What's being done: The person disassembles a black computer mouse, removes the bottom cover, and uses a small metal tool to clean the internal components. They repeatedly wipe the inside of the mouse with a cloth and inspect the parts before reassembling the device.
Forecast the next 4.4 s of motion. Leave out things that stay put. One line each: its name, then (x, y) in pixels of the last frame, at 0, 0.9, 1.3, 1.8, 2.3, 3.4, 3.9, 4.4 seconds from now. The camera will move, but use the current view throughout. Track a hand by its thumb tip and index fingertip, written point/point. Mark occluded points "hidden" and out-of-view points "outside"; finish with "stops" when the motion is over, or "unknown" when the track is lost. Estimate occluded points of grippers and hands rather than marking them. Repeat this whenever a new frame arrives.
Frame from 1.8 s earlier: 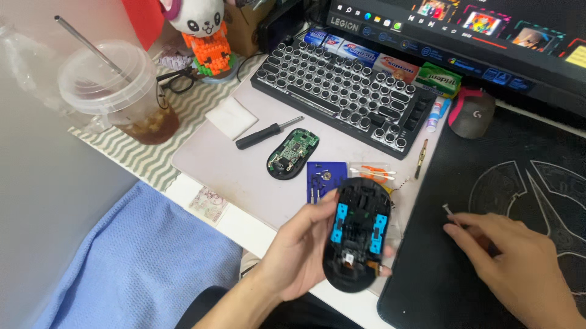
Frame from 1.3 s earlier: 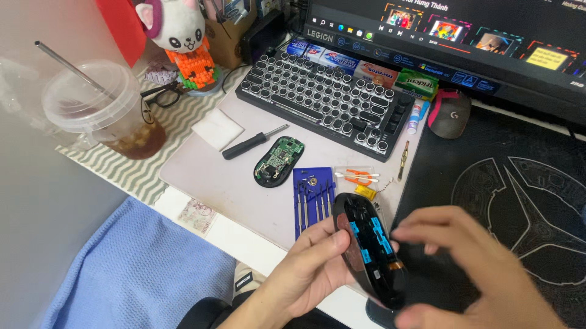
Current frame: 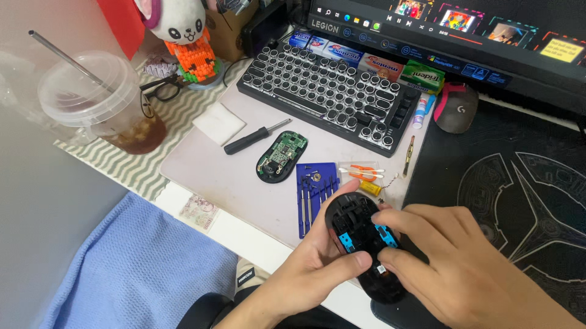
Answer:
black mouse shell with blue inner parts: (365, 246) (352, 253) (352, 244) (353, 241) (355, 242) (355, 237) stops
small silver precision screwdriver: hidden (432, 217) (433, 218) (433, 219) (370, 270) hidden (461, 244) (465, 219)
left hand: (368, 257)/(357, 181) (309, 199)/(369, 195) (317, 195)/(386, 224) (318, 193)/(378, 206) (324, 197)/(375, 211) (319, 198)/(387, 219) (318, 196)/(381, 210) (318, 194)/(379, 205)
right hand: (393, 265)/(390, 261) (441, 216)/(435, 204) (438, 229)/(437, 221) (448, 226)/(423, 213) (362, 272)/(361, 266) (362, 274)/(355, 240) (447, 244)/(422, 231) (445, 224)/(432, 215)

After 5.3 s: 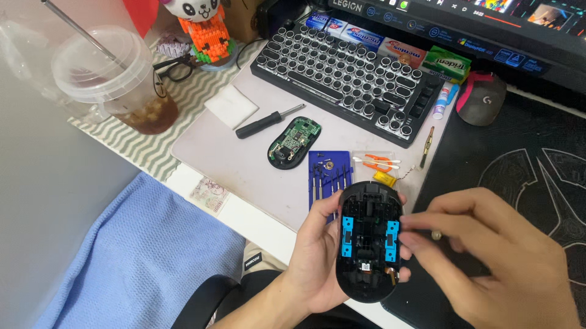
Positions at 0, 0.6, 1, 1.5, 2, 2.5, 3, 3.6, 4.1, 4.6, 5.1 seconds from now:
black mouse shell with blue inner parts: (368, 241) (377, 246) (376, 243) (365, 234) (376, 231) (398, 219) (392, 224) (401, 228) (381, 218) (385, 221) (395, 224)
small silver precision screwdriver: (430, 234) (399, 242) (405, 239) (452, 233) (391, 258) (440, 226) (444, 232) (430, 260) (490, 242) (469, 242) (448, 244)
left hand: (346, 192)/(408, 204) (351, 198)/(409, 208) (346, 195)/(398, 199) (333, 185)/(402, 207) (348, 203)/(377, 203) (392, 270)/(372, 167) (397, 281)/(367, 154) (393, 289)/(382, 167) (376, 249)/(381, 168) (375, 257)/(378, 169) (382, 251)/(386, 174)
right hand: (409, 232)/(406, 225) (389, 237)/(388, 230) (391, 234)/(388, 225) (418, 230)/(407, 214) (382, 260)/(378, 254) (427, 231)/(413, 232) (420, 241)/(414, 242) (415, 252)/(405, 251) (446, 228)/(440, 217) (416, 247)/(422, 202) (406, 245)/(418, 211)

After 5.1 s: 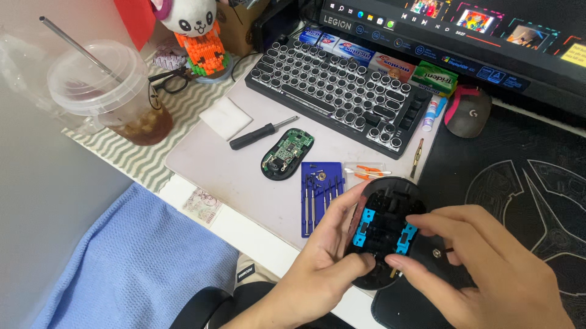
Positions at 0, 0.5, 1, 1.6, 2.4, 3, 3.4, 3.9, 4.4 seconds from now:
black mouse shell with blue inner parts: (385, 233) (375, 230) (365, 226) stops
small silver precision screwdriver: (436, 253) (514, 226) (426, 240) (411, 237) (397, 239) (397, 238) stops
left hand: (372, 260)/(375, 185) (350, 252)/(362, 176) (334, 215)/(369, 190) (345, 218)/(369, 191) (344, 219)/(367, 196) stops
right hand: (396, 254)/(407, 221) (502, 221)/(454, 218) (405, 242)/(396, 227) (389, 244)/(400, 239) (382, 249)/(391, 244) (382, 246)/(391, 245) (383, 243)/(390, 244) (384, 244)/(389, 241) (384, 243)/(391, 239)

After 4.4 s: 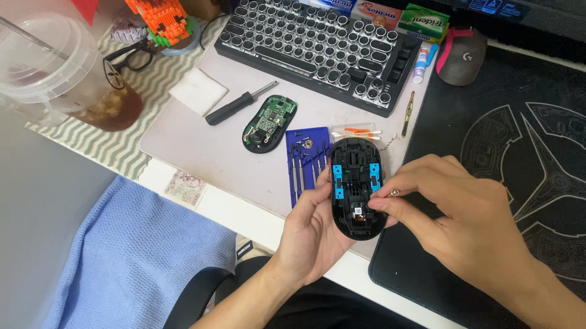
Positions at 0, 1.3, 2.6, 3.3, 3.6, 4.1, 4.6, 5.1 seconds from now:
small silver precision screwdriver: (390, 194) (393, 203) hidden (382, 205) hidden hidden hidden hidden
right hand: (374, 205)/(382, 200) (377, 214)/(378, 208) (370, 212)/(411, 212) (397, 210)/(388, 213) (392, 210)/(397, 219) (390, 211)/(403, 220) (387, 206)/(411, 225) (404, 209)/(381, 212)

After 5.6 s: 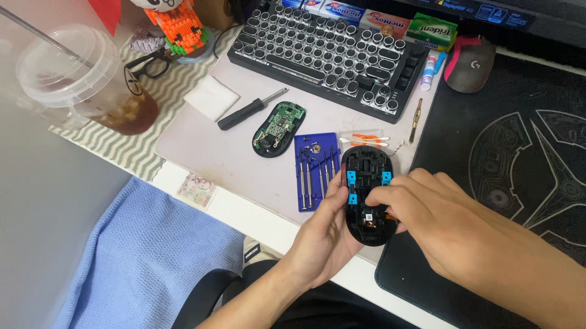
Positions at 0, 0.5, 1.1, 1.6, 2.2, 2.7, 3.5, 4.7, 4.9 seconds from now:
black mouse shell with blue inner parts: (369, 195) (369, 196) (371, 198) (353, 153) (403, 164) (280, 155) (262, 162) (266, 162) (272, 164)
small silver precision screwdriver: hidden hidden hidden (471, 165) (492, 192) (424, 200) (360, 156) (379, 157) (391, 143)
left hand: (344, 189)/(358, 162) (344, 189)/(359, 164) (346, 191)/(358, 165) (329, 148)/(347, 111) (399, 182)/(415, 132) (257, 152)/(301, 134) (238, 160)/(265, 131) (240, 157)/(275, 131) (246, 161)/(274, 134)
right hand: (428, 225)/(371, 210) (408, 229)/(376, 214) (407, 222)/(383, 212) (496, 168)/(479, 160) (501, 197)/(485, 185) (429, 183)/(411, 194) (360, 158)/(364, 162) (398, 156)/(381, 159) (396, 138)/(375, 149)

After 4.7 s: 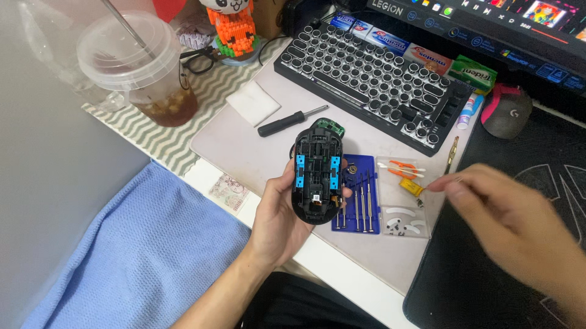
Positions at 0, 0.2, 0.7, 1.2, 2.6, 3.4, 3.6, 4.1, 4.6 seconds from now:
black mouse shell with blue inner parts: (318, 175) (322, 178) (331, 187) stops
small silver precision screwdriver: (428, 188) (456, 178) (367, 170) (358, 172) hidden hidden hidden hidden hidden
left hand: (294, 167)/(328, 147) (299, 172)/(327, 150) (308, 181)/(333, 155) (310, 181)/(334, 156) (308, 171)/(349, 171) (312, 176)/(338, 159) (311, 176)/(338, 159) (310, 174)/(342, 167) (311, 174)/(339, 162)
right hand: (451, 190)/(428, 190) (464, 175)/(435, 182) (355, 175)/(353, 175) (349, 178)/(351, 176) (342, 186)/(361, 192) (376, 189)/(370, 201) (386, 188)/(357, 197) (371, 188)/(339, 195) (396, 187)/(345, 194)

